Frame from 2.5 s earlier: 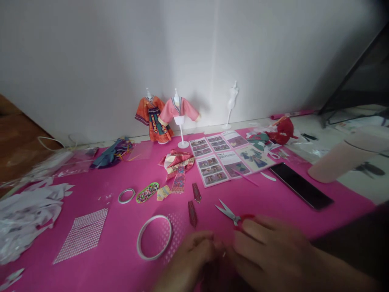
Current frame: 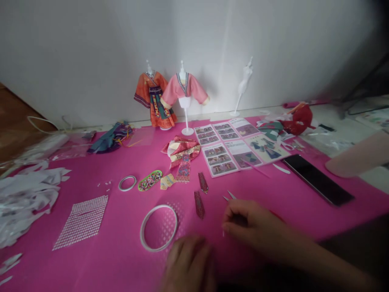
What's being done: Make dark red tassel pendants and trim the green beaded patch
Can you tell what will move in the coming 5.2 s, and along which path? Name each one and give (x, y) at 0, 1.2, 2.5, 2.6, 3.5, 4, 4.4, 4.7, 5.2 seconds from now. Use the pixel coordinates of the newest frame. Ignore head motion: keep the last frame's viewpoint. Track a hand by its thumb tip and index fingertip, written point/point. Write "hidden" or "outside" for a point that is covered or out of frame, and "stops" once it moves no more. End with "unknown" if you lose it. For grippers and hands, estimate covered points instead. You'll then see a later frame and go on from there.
tiny strip of pearl stickers: (223, 234) (207, 213) stops
right hand: (228, 227)/(229, 232) (209, 205)/(213, 213) (207, 210)/(211, 219) stops

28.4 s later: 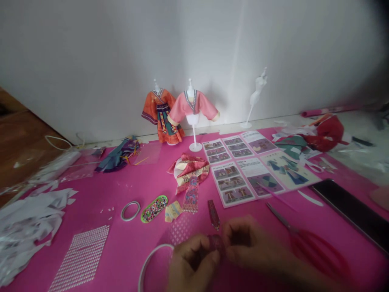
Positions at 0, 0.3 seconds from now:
left hand: (226, 251)/(217, 263) (225, 259)/(219, 263)

